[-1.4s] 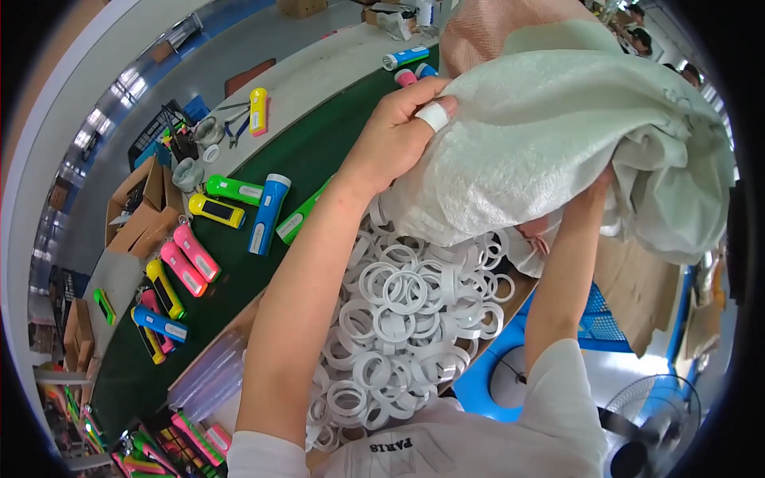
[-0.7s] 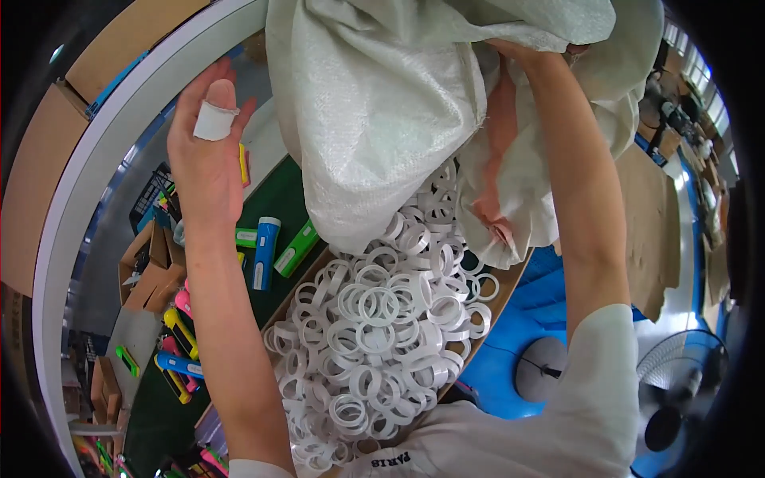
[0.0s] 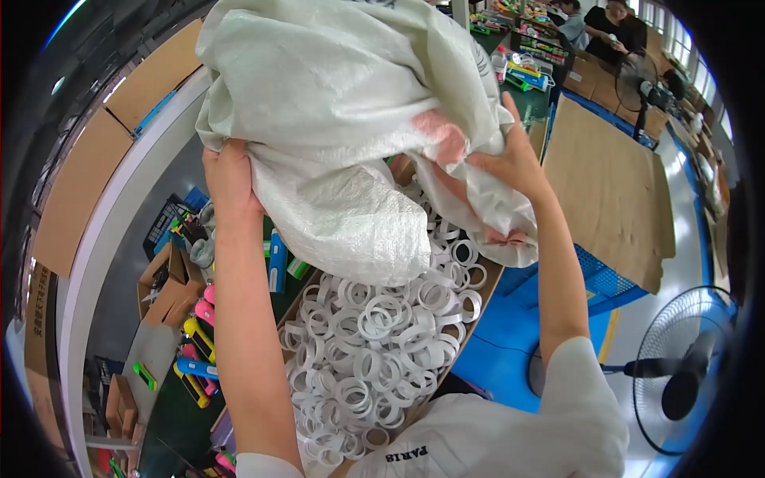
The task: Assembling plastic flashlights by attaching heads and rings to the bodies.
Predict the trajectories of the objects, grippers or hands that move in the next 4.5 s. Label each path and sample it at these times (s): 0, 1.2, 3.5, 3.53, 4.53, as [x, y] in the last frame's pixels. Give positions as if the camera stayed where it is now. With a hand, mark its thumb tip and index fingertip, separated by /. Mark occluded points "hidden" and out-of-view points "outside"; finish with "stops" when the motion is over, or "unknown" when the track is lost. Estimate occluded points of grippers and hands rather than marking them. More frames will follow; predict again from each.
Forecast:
white woven sack: [359, 125] [470, 82] [595, 309] [590, 313] [527, 265]
left hand: [245, 117]/[240, 104] [193, 64]/[173, 9] [556, 298]/[564, 272] [555, 316]/[565, 291] [449, 410]/[473, 392]

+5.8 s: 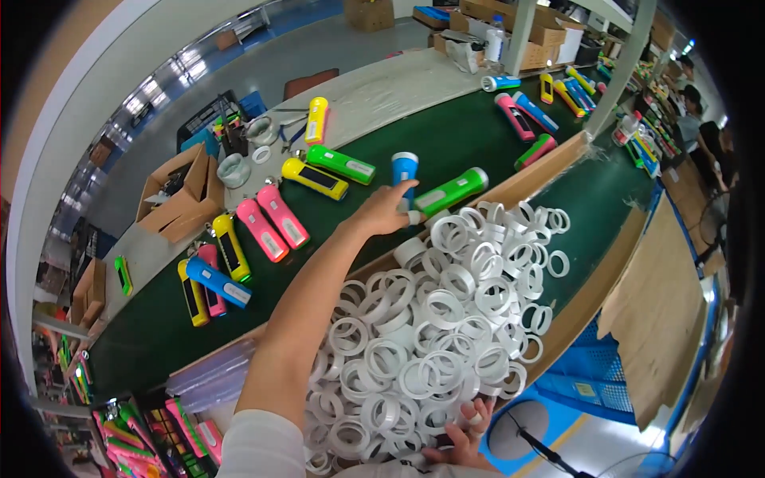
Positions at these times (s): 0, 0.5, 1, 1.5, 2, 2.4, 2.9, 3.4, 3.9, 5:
blue flashlight with white head ring: [404, 178] [425, 183] stops
green and pink flashlight body: [535, 152] [535, 152] [547, 147] [537, 135] [532, 193] [518, 339] [402, 423] [228, 440] [230, 467] [230, 467]
green and yellow flashlight: [341, 164] [350, 162] [347, 164] [362, 161] [351, 174] [308, 209] [195, 278] [172, 336] stops
yellow and blue flashlight: [314, 178] [314, 178] [319, 173] [336, 173] [326, 187] [295, 236] [182, 290] [172, 328] stops
pink and green flashlight body: [283, 216] [283, 216] [283, 216] [283, 216] [283, 216] [264, 219] [169, 296] [161, 328] stops
pink and yellow flashlight body: [262, 229] [262, 229] [262, 229] [262, 229] [262, 229] [248, 230] [161, 303] [149, 338] stops
yellow and green flashlight body: [231, 247] [231, 247] [231, 247] [231, 247] [231, 247] [231, 238] [149, 311] [139, 348] stops
blue flashlight body: [219, 282] [219, 282] [219, 282] [219, 282] [219, 282] [219, 282] [161, 347] [164, 374] stops
yellow and pink flashlight body: [192, 294] [192, 294] [192, 294] [192, 294] [192, 294] [192, 294] [157, 359] [152, 387] stops
blue and green flashlight: hidden hidden hidden hidden hidden hidden [220, 337] [220, 337] [220, 337] [237, 324]
left hand: [412, 217]/[407, 183] [359, 182]/[362, 153] [361, 198]/[378, 169] [336, 184]/[361, 151] [362, 194]/[358, 172] [325, 221]/[321, 211] [210, 285]/[205, 272] [219, 429]/[192, 389] [242, 427]/[226, 408] [220, 329]/[223, 305]
right hand: [420, 451]/[444, 430] [460, 436]/[463, 427] [523, 163]/[529, 159] [523, 149]/[526, 144] [560, 259]/[571, 255] [564, 409]/[571, 394] outside/[466, 476] outside/[248, 462] [290, 433]/[287, 420] [258, 428]/[253, 387]

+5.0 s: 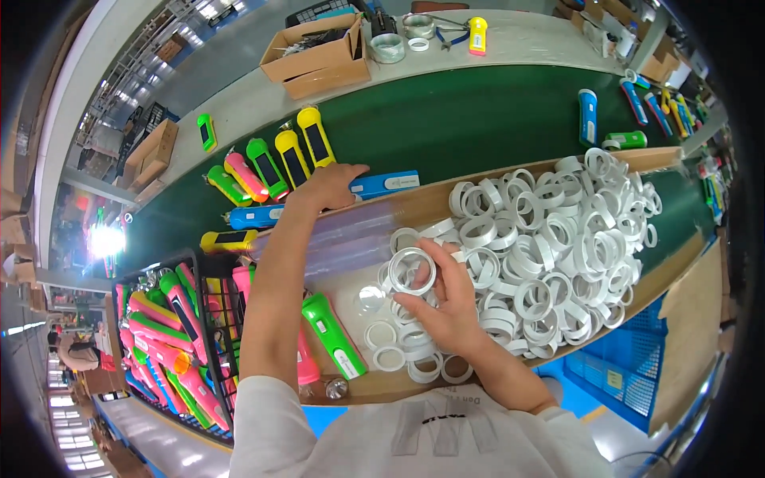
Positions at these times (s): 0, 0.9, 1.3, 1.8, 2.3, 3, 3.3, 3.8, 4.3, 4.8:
blue and green flashlight: [377, 185] [305, 338] [290, 375] [307, 347] [371, 379] [402, 345] [418, 312] [411, 304] [418, 325] [429, 125]
white plastic ring: [411, 271] [396, 290] [384, 319] [385, 338] [424, 304] [454, 306] [466, 278] [440, 251] [441, 273] [423, 103]
left hand: [348, 189]/[359, 164] [357, 372]/[352, 286] [332, 402]/[330, 330] [317, 368]/[296, 292] [351, 447]/[335, 340] [374, 373]/[381, 339] [380, 357]/[392, 323] [368, 323]/[403, 313] [419, 360]/[422, 331] [398, 181]/[407, 160]
right hand: [397, 302]/[420, 245] [385, 331]/[398, 263] [392, 350]/[380, 294] [380, 345]/[371, 316] [442, 317]/[403, 305] [460, 332]/[423, 304] [472, 273]/[435, 280] [487, 245]/[441, 226] [448, 274]/[437, 254] [390, 293]/[403, 272]

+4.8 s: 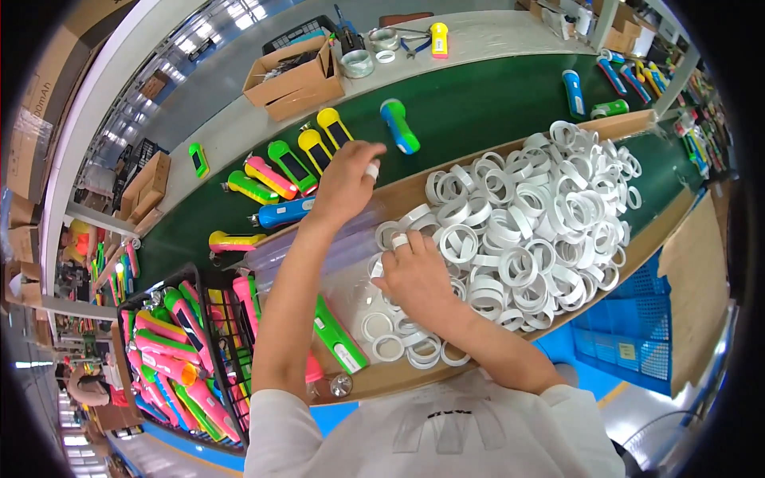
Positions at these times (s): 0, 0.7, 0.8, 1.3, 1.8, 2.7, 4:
green and yellow flashlight: [336, 130] [336, 130] [336, 130] [350, 125] [314, 209] [350, 304] [402, 326]
blue and green flashlight: [399, 125] [519, 110] stops
white plastic ring: [391, 106] [516, 87] stops
white plastic ring: [385, 268] [391, 263] [389, 265] [403, 253] [395, 242] [404, 270] [437, 286]
clear plastic lens: hidden [353, 249] [379, 262] [403, 249] [400, 241] [406, 270] hidden
left hand: [374, 178]/[381, 158] [349, 245]/[351, 240] [362, 245]/[363, 240] [370, 163]/[362, 150] [280, 279]/[292, 249] [294, 374]/[323, 339] [369, 358]/[372, 329]
right hand: [380, 283]/[390, 261] [392, 290]/[394, 239] [390, 288]/[392, 231] [399, 279]/[404, 223] [394, 269]/[418, 205] [413, 300]/[405, 239] [452, 269]/[413, 254]

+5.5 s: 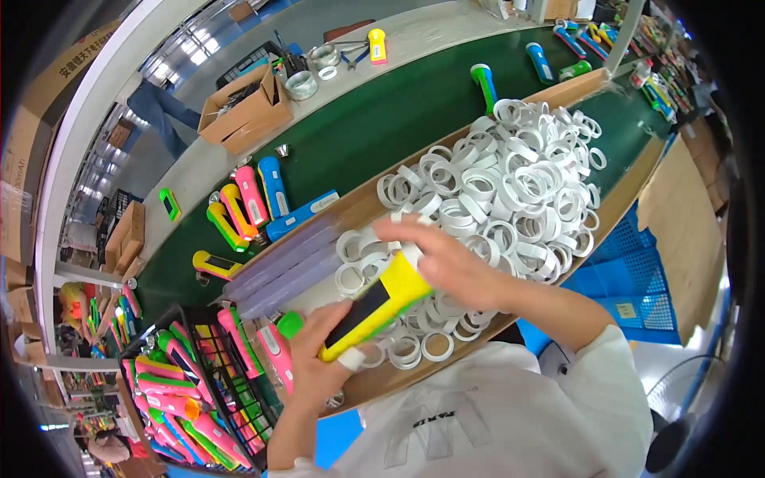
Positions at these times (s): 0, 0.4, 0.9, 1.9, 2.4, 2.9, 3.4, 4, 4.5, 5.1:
green and yellow flashlight: [377, 305] [377, 287] [384, 319] [357, 135] stops
yellow and blue flashlight: [274, 188] [274, 188] [274, 188] [274, 188] [274, 188] [274, 188] [305, 153] [303, 212] [285, 263] [329, 316]
white plastic ring: [418, 259] [388, 232] [387, 264] [369, 107] stops
white plastic ring: hidden hidden hidden [355, 236] [355, 230] [370, 229] [396, 207] [387, 215] [374, 237] [381, 253]
clear plastic lens: hidden hidden hidden hidden hidden [344, 235] [396, 203] [388, 212] [374, 236] hidden
left hand: [371, 342]/[366, 303] [360, 321]/[373, 297] [368, 355]/[398, 329] [327, 267]/[338, 258] [332, 263]/[340, 256] [334, 233]/[337, 229] [322, 170]/[303, 154] [258, 267]/[245, 219] [252, 308]/[243, 273] [303, 368]/[304, 337]
right hand: [421, 239]/[391, 242] [429, 217]/[382, 213] [403, 249]/[367, 235] [362, 251]/[359, 241] [348, 255]/[356, 239] [392, 206]/[374, 224] [432, 184]/[401, 204] [421, 185]/[376, 200] [402, 205]/[358, 212] [393, 234]/[359, 243]

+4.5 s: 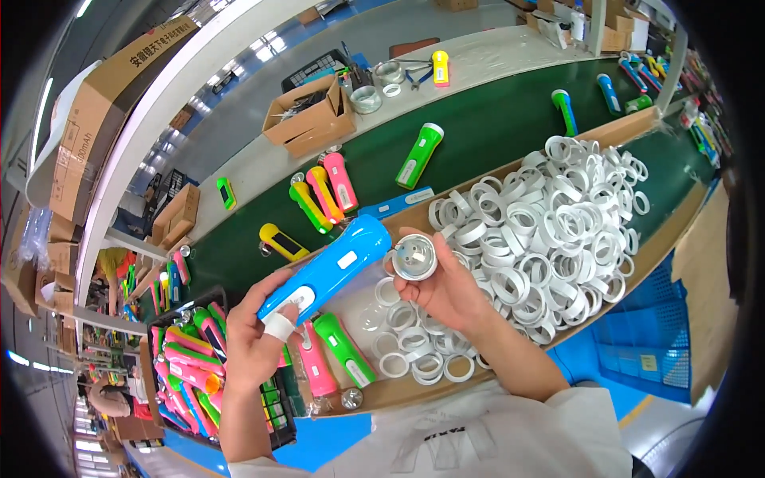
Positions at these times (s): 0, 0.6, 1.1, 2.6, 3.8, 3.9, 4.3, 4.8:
yellow and blue flashlight: [329, 270] [358, 324] [356, 329] [406, 321] [380, 168] [390, 154] [411, 148] [411, 148]
pink and yellow flashlight body: [324, 194] [324, 194] [324, 194] [324, 194] [324, 194] [324, 194] [347, 169] [302, 188]
yellow and green flashlight body: [310, 207] [310, 207] [310, 207] [310, 207] [310, 207] [310, 207] [332, 182] [278, 214]
blue flashlight body: [397, 203] [397, 203] [397, 203] [397, 203] [397, 203] [397, 203] [409, 192] [318, 217]
white plastic ring: [414, 257] [407, 281] hidden [413, 284] [390, 143] [400, 137] [402, 122] [402, 122]
left hand: [293, 305]/[289, 273] [328, 366]/[334, 337] [352, 356]/[350, 322] [416, 350]/[395, 326] [385, 195]/[364, 179] [400, 167]/[380, 146] [413, 200]/[404, 172] [376, 237]/[380, 222]
right hand: [442, 231]/[401, 232] [429, 257]/[399, 261] [416, 275]/[399, 272] [440, 265]/[417, 241] [395, 309]/[398, 282] [396, 305]/[397, 280] [419, 293]/[426, 273] [421, 297]/[426, 277]

